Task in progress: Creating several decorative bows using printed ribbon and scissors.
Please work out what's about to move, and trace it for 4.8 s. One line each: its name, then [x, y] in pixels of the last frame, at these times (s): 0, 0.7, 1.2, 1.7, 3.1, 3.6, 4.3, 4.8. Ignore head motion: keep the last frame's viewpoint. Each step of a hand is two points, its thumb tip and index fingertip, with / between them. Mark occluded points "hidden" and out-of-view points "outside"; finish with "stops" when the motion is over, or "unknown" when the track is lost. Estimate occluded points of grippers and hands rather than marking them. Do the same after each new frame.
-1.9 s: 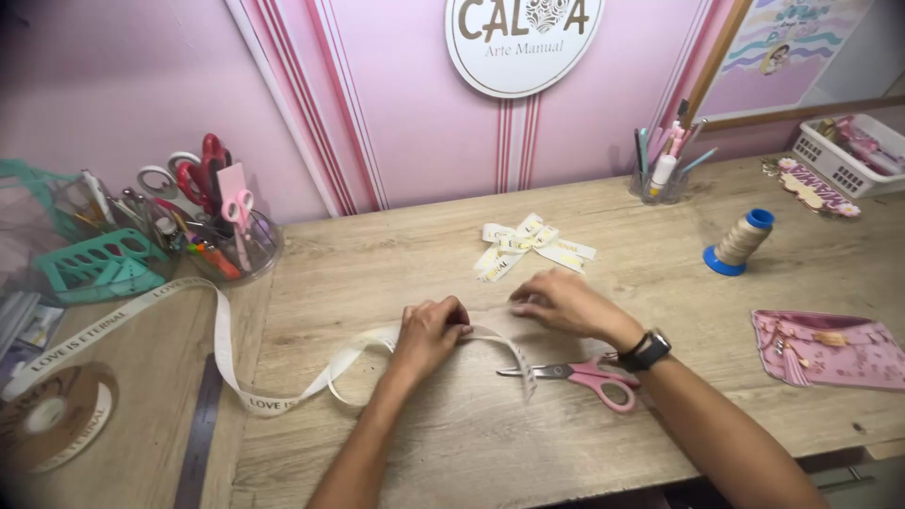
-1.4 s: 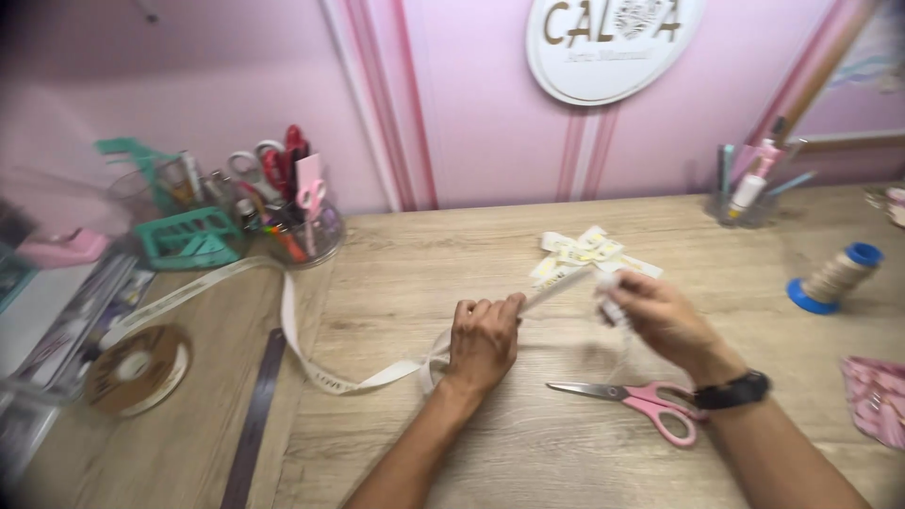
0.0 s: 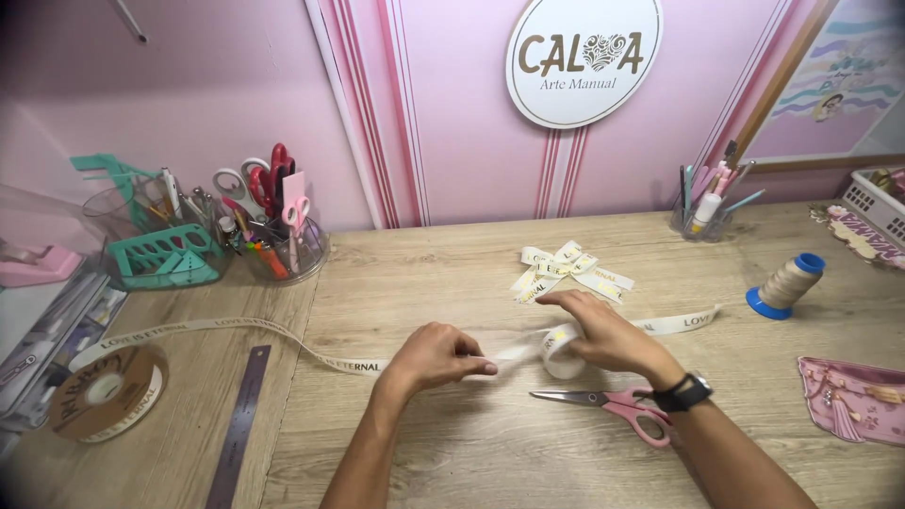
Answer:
long white printed ribbon: [506, 355] [489, 300] [534, 285] [564, 318] [516, 320] [515, 336] [526, 333] [501, 319]
left hand: [493, 372]/[483, 373] [397, 281]/[400, 270] [572, 359]/[554, 319] [570, 379]/[567, 343] [483, 319]/[505, 318] [503, 315]/[496, 309] [527, 345]/[526, 324] [507, 326]/[493, 328]
right hand: [574, 349]/[538, 301] [581, 342]/[578, 348] [578, 282]/[547, 284] [593, 275]/[580, 268] [548, 353]/[549, 351] [533, 353]/[535, 350] [532, 341]/[531, 334] [581, 296]/[606, 285]

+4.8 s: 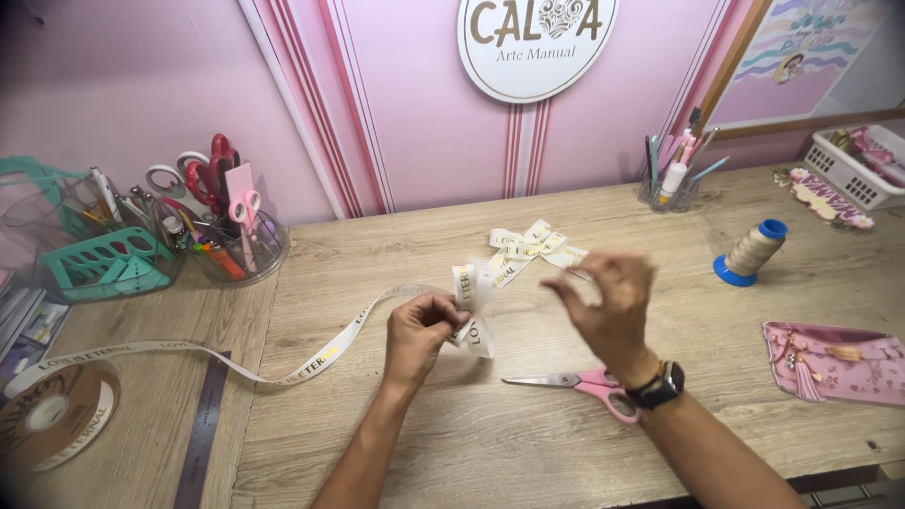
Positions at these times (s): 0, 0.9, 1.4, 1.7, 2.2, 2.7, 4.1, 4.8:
long white printed ribbon: [467, 311] [488, 312] [492, 312] [491, 314] [491, 311] [490, 314] [492, 319] [495, 321]
left hand: [474, 318]/[458, 321] [485, 319]/[484, 300] [497, 320]/[474, 303] [492, 320]/[480, 311] [491, 317]/[480, 307] [491, 318]/[481, 308] [495, 328]/[483, 318] [502, 328]/[486, 324]
right hand: [547, 282]/[572, 269] [492, 317]/[496, 317] [494, 315]/[500, 318] [490, 319]/[494, 321] [490, 316]/[492, 317] [487, 321]/[491, 323] [494, 325]/[495, 317] [489, 328]/[493, 316]

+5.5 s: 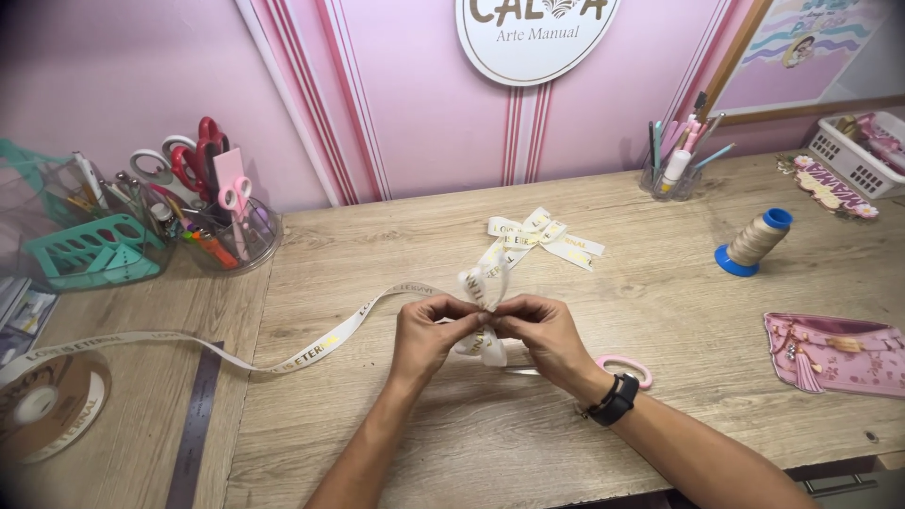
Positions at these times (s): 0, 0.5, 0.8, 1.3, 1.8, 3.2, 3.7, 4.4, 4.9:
left hand: [492, 318]/[482, 308] [489, 315]/[476, 309] [484, 308]/[472, 305] [493, 321]/[479, 310] [491, 317]/[477, 303] [478, 309]/[474, 294] [489, 318]/[481, 295] [486, 315]/[481, 300] [474, 314]/[474, 301]
right hand: [489, 321]/[490, 306] [485, 310]/[493, 313] [481, 316]/[486, 309] [490, 318]/[490, 306] [482, 317]/[484, 305] [488, 307]/[492, 311] [488, 311]/[490, 312] [487, 314]/[491, 314] [478, 339]/[478, 318]

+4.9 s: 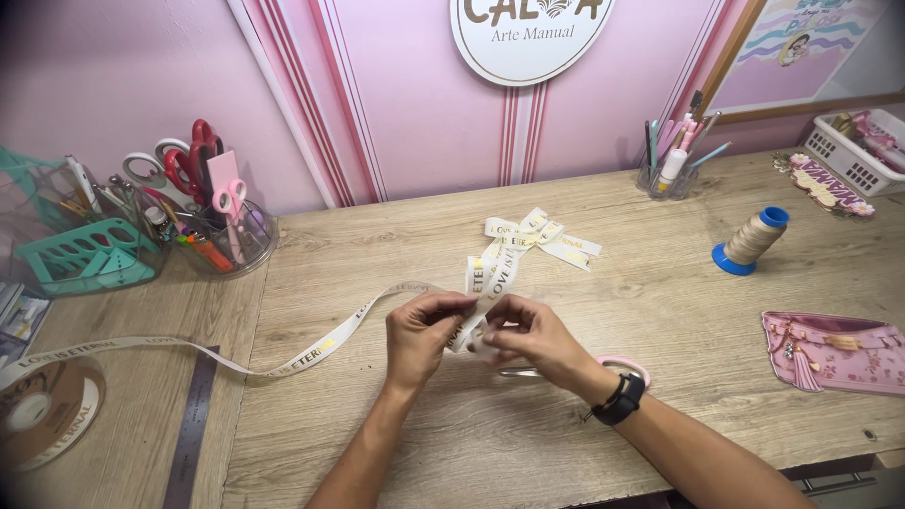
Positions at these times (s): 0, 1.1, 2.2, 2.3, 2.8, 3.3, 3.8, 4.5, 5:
long white printed ribbon: [478, 307] [484, 309] [486, 309] [487, 309] [487, 304] [490, 306] [485, 302] [489, 320] [464, 333]
left hand: [474, 315]/[474, 302] [488, 316]/[468, 308] [499, 317]/[482, 312] [498, 316]/[480, 311] [495, 311]/[474, 307] [499, 315]/[485, 312] [489, 309]/[478, 306] [492, 333]/[480, 328] [467, 328]/[459, 327]
right hand: [478, 340]/[478, 319] [485, 309]/[486, 313] [488, 316]/[485, 312] [489, 316]/[486, 313] [491, 313]/[488, 310] [489, 314]/[488, 310] [487, 319]/[485, 314] [487, 336]/[500, 312] [481, 382]/[474, 361]

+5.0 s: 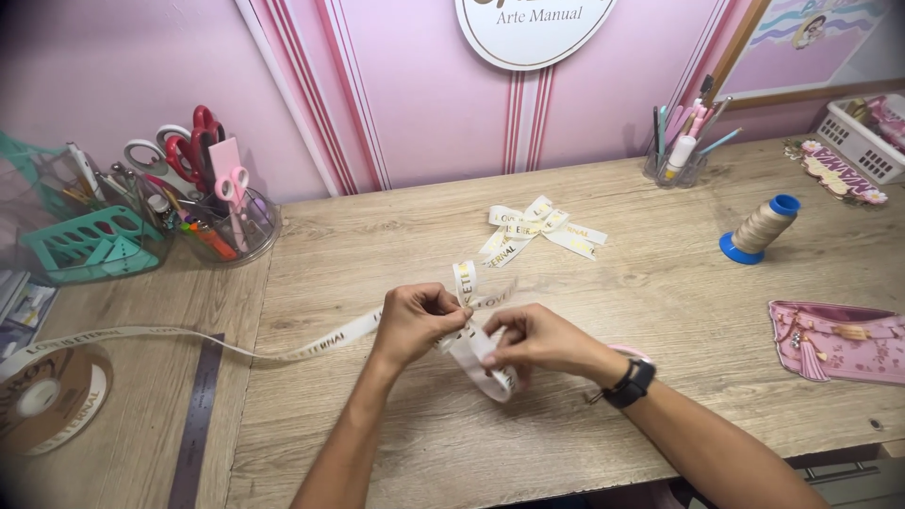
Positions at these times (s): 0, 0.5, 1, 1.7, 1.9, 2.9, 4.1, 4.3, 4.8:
long white printed ribbon: [467, 322] [478, 331] [480, 331] [473, 310] [479, 314] [481, 307] [484, 309] [483, 310] [491, 313]
left hand: [470, 318]/[461, 317] [481, 337]/[471, 330] [481, 336]/[471, 332] [476, 310]/[468, 307] [484, 315]/[472, 309] [483, 296]/[474, 292] [488, 304]/[476, 296] [489, 306]/[477, 296] [495, 315]/[485, 307]
right hand: [484, 371]/[477, 350] [483, 315]/[495, 304] [479, 322]/[501, 291] [472, 312]/[468, 310] [479, 312]/[479, 308] [484, 302]/[485, 297] stops

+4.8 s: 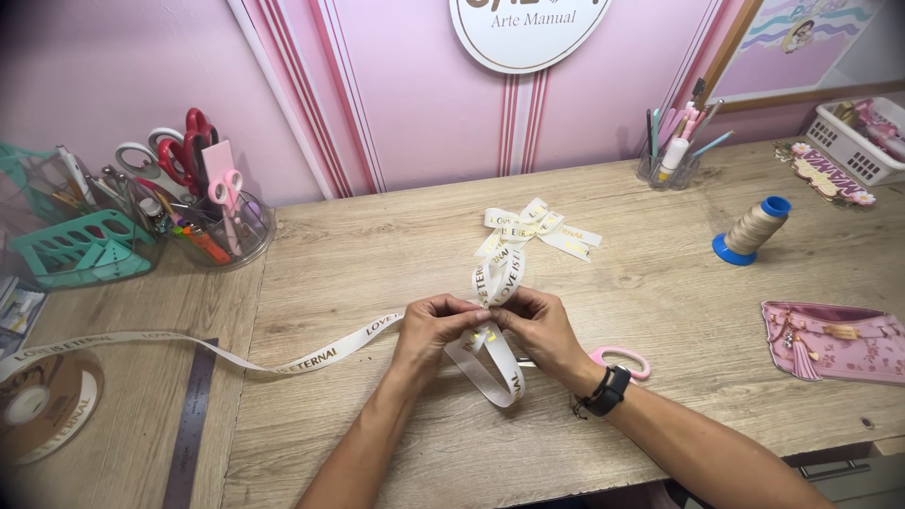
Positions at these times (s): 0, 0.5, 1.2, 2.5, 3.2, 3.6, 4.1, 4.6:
long white printed ribbon: [488, 314] [485, 314] [486, 314] [488, 319] [472, 313] [466, 314] [470, 335] [460, 327]
left hand: [492, 316]/[482, 308] [483, 314]/[477, 308] [480, 314]/[473, 312] [487, 322]/[482, 314] [474, 315]/[460, 306] [474, 316]/[433, 280] [471, 345]/[451, 299] [460, 332]/[444, 299]
right hand: [482, 310]/[482, 298] [484, 315]/[486, 300] [487, 314]/[486, 303] [492, 317]/[490, 298] [473, 347]/[466, 319] [484, 361]/[485, 345] [489, 319]/[489, 312] [546, 262]/[550, 272]

